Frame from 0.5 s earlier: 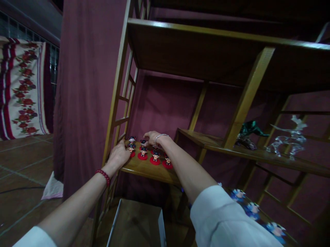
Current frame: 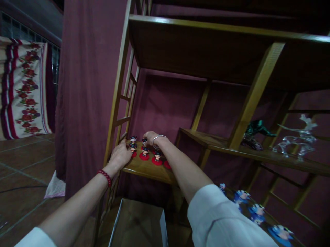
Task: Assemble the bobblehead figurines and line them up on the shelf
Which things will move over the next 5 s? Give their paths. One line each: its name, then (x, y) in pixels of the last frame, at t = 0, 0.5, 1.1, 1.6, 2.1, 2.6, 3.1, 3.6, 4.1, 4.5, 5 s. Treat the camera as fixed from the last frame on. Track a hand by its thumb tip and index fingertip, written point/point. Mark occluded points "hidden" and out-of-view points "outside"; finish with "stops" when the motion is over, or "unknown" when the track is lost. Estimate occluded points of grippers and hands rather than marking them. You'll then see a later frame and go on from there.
left hand: (130, 147)/(128, 140) (130, 148)/(127, 140) (130, 148)/(127, 140) (128, 149)/(127, 141) (129, 149)/(127, 142) (128, 149)/(127, 141) (129, 148)/(127, 141) (129, 149)/(127, 141) (127, 150)/(127, 140) (125, 151)/(128, 140) (123, 159)/(129, 155)
right hand: (146, 146)/(143, 141) (146, 147)/(144, 141) (169, 143)/(165, 138) (172, 154)/(169, 148) unknown

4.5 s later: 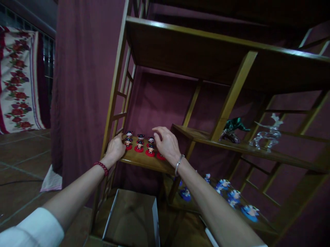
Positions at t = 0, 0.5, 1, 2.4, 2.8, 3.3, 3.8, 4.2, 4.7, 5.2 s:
left hand: (121, 144)/(124, 134) (119, 151)/(125, 147) (121, 152)/(127, 150) (121, 152)/(125, 150) (121, 154)/(127, 148) (132, 154)/(135, 154) (133, 154)/(135, 155) (133, 154)/(135, 155) (133, 155)/(136, 156) (146, 160)/(147, 161)
right hand: (156, 134)/(152, 131) (137, 161)/(132, 161) (120, 164)/(124, 158) (123, 162)/(124, 155) (132, 169)/(133, 161) (129, 171)/(134, 159) (129, 170)/(134, 158) (130, 171)/(135, 159) (132, 172)/(135, 159) (146, 175)/(147, 161)

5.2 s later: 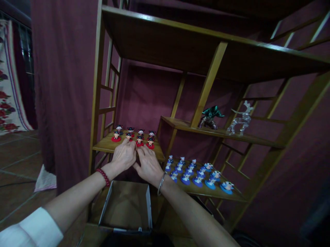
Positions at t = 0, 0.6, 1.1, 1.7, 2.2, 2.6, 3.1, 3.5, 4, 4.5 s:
left hand: (133, 149)/(135, 150) (134, 149)/(135, 149) (133, 149)/(134, 150) (144, 153)/(145, 153) (147, 151)/(146, 151) (147, 151)/(147, 151) (146, 151)/(147, 151) (146, 151)/(147, 152) (144, 153)/(146, 153) (126, 150)/(131, 152)
right hand: (134, 162)/(135, 149) (133, 160)/(135, 150) (135, 163)/(136, 151) (146, 160)/(147, 154) (148, 158)/(148, 154) (149, 159)/(148, 153) (151, 160)/(148, 153) (151, 160)/(148, 153) (148, 158)/(148, 153) (148, 146)/(145, 142)

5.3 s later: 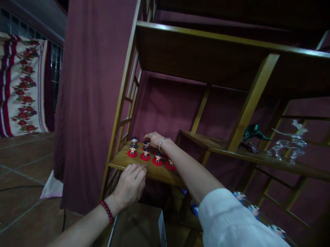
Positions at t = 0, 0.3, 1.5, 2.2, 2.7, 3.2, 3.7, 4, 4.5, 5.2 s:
right hand: (147, 146)/(143, 140) (146, 148)/(143, 142) (145, 147)/(144, 143) (159, 150)/(155, 144) (159, 150)/(156, 145) (159, 151)/(156, 145) (159, 151)/(156, 145) (164, 150)/(159, 141) (173, 150)/(167, 144) (171, 155)/(168, 149)

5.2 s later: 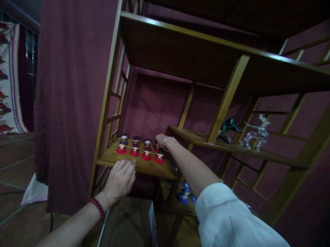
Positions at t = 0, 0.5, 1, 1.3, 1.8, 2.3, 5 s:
right hand: (160, 149)/(158, 144) (156, 142)/(153, 136) (137, 142)/(134, 136) (137, 142)/(135, 138) (135, 142)/(134, 139) (146, 141)/(141, 135) unknown

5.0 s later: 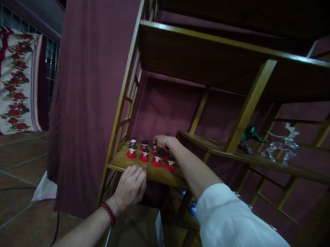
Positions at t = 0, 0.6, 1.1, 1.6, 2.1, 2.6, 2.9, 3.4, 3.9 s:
left hand: (144, 179)/(149, 172) (144, 179)/(149, 172) (144, 179)/(149, 173) (143, 184)/(149, 173) (137, 204)/(148, 186) outside outside outside outside

